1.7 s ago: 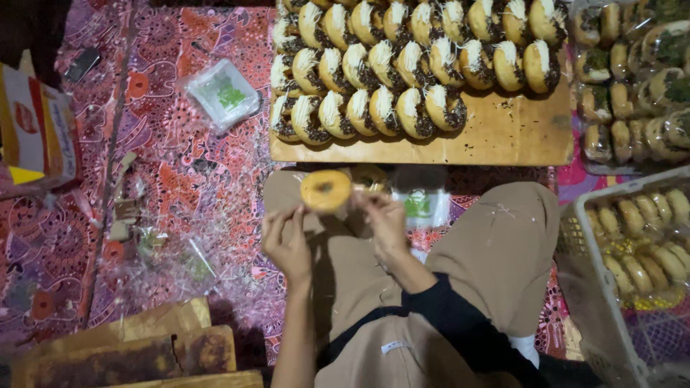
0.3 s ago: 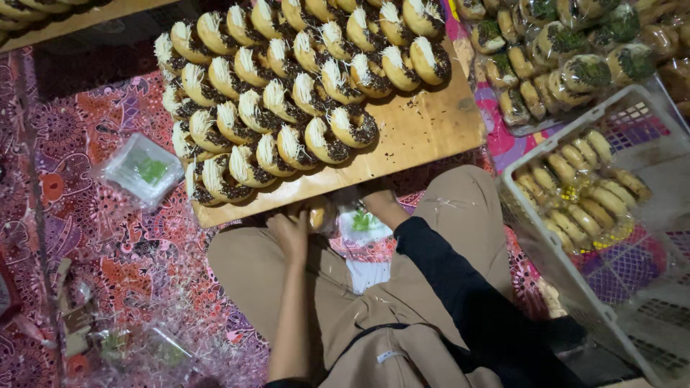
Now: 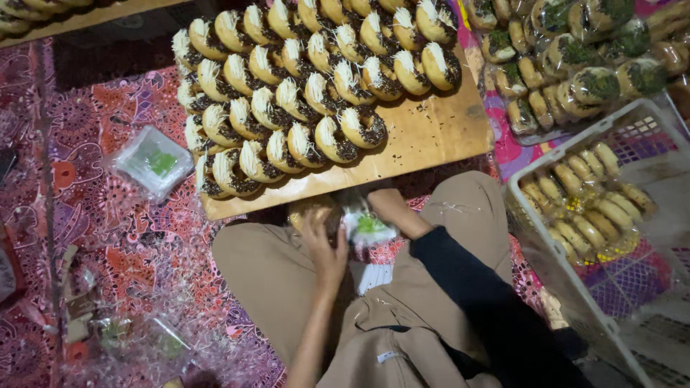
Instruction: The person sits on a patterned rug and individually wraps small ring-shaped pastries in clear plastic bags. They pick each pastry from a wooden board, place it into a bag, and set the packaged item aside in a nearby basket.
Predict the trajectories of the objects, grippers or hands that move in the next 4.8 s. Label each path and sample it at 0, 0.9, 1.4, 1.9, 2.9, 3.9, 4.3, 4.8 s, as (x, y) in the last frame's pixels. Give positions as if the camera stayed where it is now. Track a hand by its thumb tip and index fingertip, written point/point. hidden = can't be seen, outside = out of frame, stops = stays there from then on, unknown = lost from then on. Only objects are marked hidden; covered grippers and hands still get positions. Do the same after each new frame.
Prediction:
chocolate and cheese ring pastry: (363, 126) (362, 127) (395, 128) (334, 249) (348, 276) (320, 266) (340, 270) (329, 302)
clear plastic bag with green logo: (364, 222) (319, 226) (297, 237) (326, 249) (350, 278) (320, 270) (341, 278) (327, 298)
left hand: (344, 223)/(320, 209) (278, 222)/(288, 218) (264, 234)/(278, 220) (296, 253)/(294, 217) (322, 258)/(339, 238) (304, 275)/(316, 268) (331, 306)/(291, 282) (279, 273)/(286, 275)
right hand: (377, 209)/(378, 205) (349, 142)/(392, 106) (382, 152)/(416, 120) (350, 275)/(351, 230) (365, 303)/(356, 295) (415, 216)/(413, 206) (333, 277)/(338, 247) (337, 258)/(332, 258)

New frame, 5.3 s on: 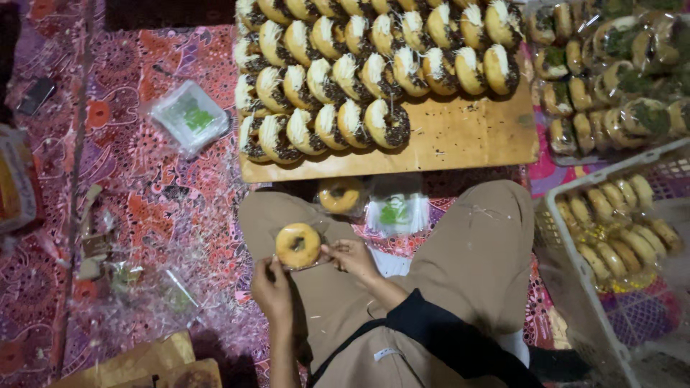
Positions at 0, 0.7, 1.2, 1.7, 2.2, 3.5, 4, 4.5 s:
wrapped ring pastry: (339, 195) (352, 198) (402, 243) (369, 260) hidden (476, 309) (684, 338) (617, 307)
wrapped ring pastry: hidden hidden (349, 195) (349, 195) hidden (489, 292) outside (638, 306)
wrapped ring pastry: hidden hidden hidden hidden hidden (495, 270) outside (655, 304)
chocolate and cheese ring pastry: (298, 246) (459, 268) (475, 254) (392, 260) (360, 219) (464, 326) (668, 341) (607, 310)
clear plastic bag with green logo: (300, 246) (458, 268) (479, 249) (392, 260) (360, 219) (464, 326) (668, 341) (607, 310)
left hand: (273, 258)/(274, 261) (346, 210)/(342, 185) (386, 232)/(401, 231) (339, 240)/(381, 238) (357, 237)/(347, 190) (461, 351)/(500, 312) (539, 298)/(518, 231) (447, 262)/(442, 234)
right hand: (325, 245)/(327, 246) (464, 269)/(480, 250) (481, 258)/(504, 235) (394, 260)/(396, 229) (363, 223)/(370, 197) (469, 339)/(501, 278) (646, 343)/outside (599, 321)/(633, 296)

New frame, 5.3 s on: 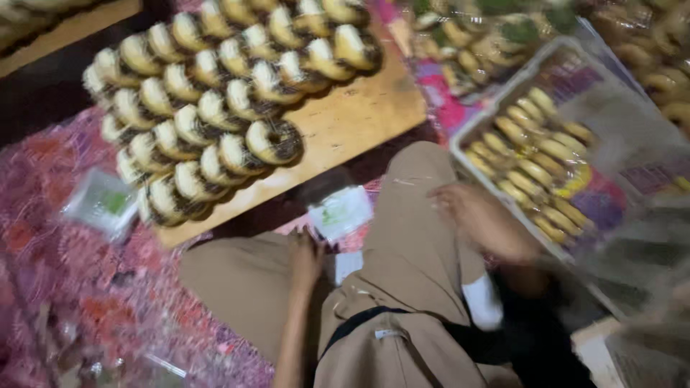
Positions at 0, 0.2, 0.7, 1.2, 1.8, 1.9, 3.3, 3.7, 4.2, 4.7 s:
chocolate and cheese ring pastry: (274, 142) (274, 142) (274, 142) (274, 142) (274, 142) (274, 142) (268, 294) (303, 346) (289, 327) (253, 286)
clear plastic bag with green logo: (341, 212) (336, 218) (333, 218) (309, 220) (239, 259) (239, 258) (274, 277) (311, 326) (299, 317) (258, 282)
left hand: (326, 243)/(309, 226) (348, 240)/(325, 222) (310, 224)/(295, 216) (276, 237)/(277, 214) (209, 266)/(230, 249) (209, 266)/(232, 248) (247, 268)/(261, 240) (306, 294)/(316, 287) (280, 302)/(290, 293) (247, 349)/(190, 338)
right hand: (447, 212)/(444, 206) (332, 210)/(327, 200) (338, 209)/(338, 206) (319, 259)/(307, 237) (338, 150)/(349, 110) (336, 155)/(353, 114) (307, 303)/(292, 298) (286, 302)/(279, 288) (332, 236)/(326, 230) (268, 287)/(266, 254)

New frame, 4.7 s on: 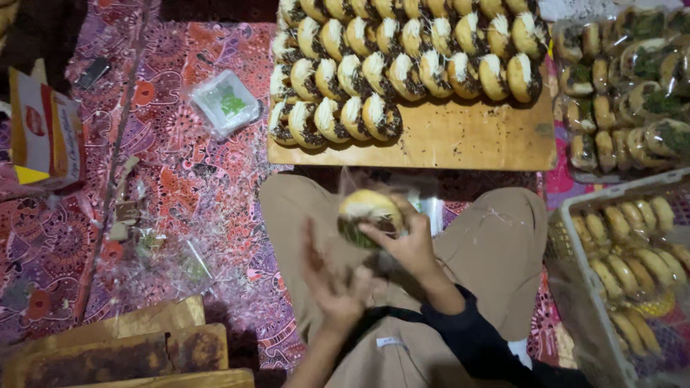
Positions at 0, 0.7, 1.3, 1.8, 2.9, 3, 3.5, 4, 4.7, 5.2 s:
chocolate and cheese ring pastry: (370, 219) (312, 208) (365, 186) stops
chocolate and cheese ring pastry: (382, 117) (382, 117) (382, 117) (382, 117) (424, 131) (430, 120) (391, 183) (382, 200) (372, 200) (398, 274)
clear plastic bag with green logo: (368, 219) (315, 210) (365, 187) stops
clear plastic bag with green logo: (411, 214) (411, 214) (405, 214) (409, 213) (305, 204) (303, 206) (317, 197) (328, 191) (371, 196) (399, 266)
left hand: (355, 263)/(316, 230) (293, 214)/(288, 219) (353, 188)/(347, 190) (397, 195)/(380, 179) (280, 202)/(297, 197) (276, 201)/(293, 196) (287, 199)/(304, 183) (296, 196)/(317, 178) (342, 188)/(366, 175) (389, 242)/(400, 242)
right hand: (365, 229)/(373, 203) (345, 203)/(344, 208) (414, 191)/(414, 184) (419, 206)/(420, 202) (419, 150)/(450, 102) (436, 145)/(469, 108) (388, 199)/(409, 167) (380, 229)/(400, 191) (385, 237)/(380, 233) (389, 236)/(390, 220)

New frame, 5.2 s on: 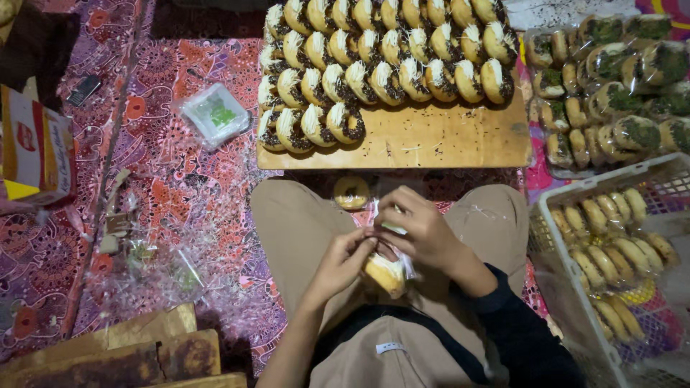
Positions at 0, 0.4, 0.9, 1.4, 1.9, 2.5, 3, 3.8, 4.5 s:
chocolate and cheese ring pastry: (384, 272) (371, 274) (331, 195) (353, 254) (322, 227) (353, 187) stops
chocolate and cheese ring pastry: (346, 123) (346, 123) (346, 123) (346, 123) (346, 123) (346, 123) (346, 123) (367, 130) (372, 136)
clear plastic bag with green logo: (385, 264) (375, 270) (331, 195) (352, 251) (322, 227) (353, 187) stops
clear plastic bag with green logo: (400, 211) (400, 211) (400, 211) (400, 211) (400, 211) (394, 213) (400, 203) (293, 211) (291, 198)
left hand: (375, 243)/(386, 242) (370, 247)/(369, 248) (316, 214)/(307, 193) (325, 211)/(330, 216) (302, 226)/(296, 234) (350, 196)/(339, 185) (421, 203)/(421, 204) (263, 209)/(270, 205) (262, 204)/(282, 190)
right hand: (374, 235)/(375, 219) (376, 243)/(365, 228) (401, 235)/(409, 179) (365, 210)/(350, 217) (348, 233)/(348, 236) (397, 193)/(397, 185) (416, 222)/(412, 214) (358, 149)/(381, 115) (365, 152)/(389, 131)

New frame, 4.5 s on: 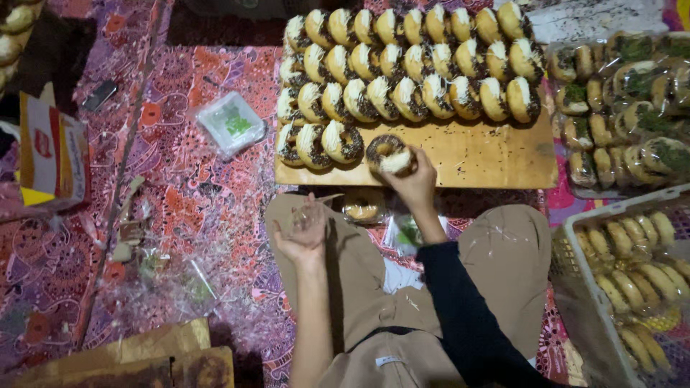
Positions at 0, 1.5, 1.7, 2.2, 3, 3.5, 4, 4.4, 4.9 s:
chocolate and cheese ring pastry: (389, 157) (419, 308) (418, 316) (369, 273) (361, 282) (324, 240) (367, 205) stops
clear plastic bag with green logo: (305, 221) (423, 304) (423, 313) (372, 276) (362, 278) (327, 241) (367, 205) stops
clear plastic bag with green logo: hidden hidden hidden (414, 234) (414, 234) (414, 234) (406, 231) (409, 227) (363, 218)
left hand: (274, 223)/(294, 207) (397, 275)/(405, 274) (397, 277)/(401, 276) (348, 264)/(351, 259) (331, 244)/(335, 246) (303, 244)/(302, 252) (349, 213)/(339, 201) (404, 229)/(384, 211) (334, 220)/(340, 199)
right hand: (381, 173)/(405, 151) (403, 274)/(404, 257) (405, 282)/(395, 265) (454, 226)/(452, 208) (380, 237)/(371, 246) (357, 244)/(357, 247) (411, 212)/(411, 197) (413, 242)/(416, 234) (356, 261)/(352, 221)

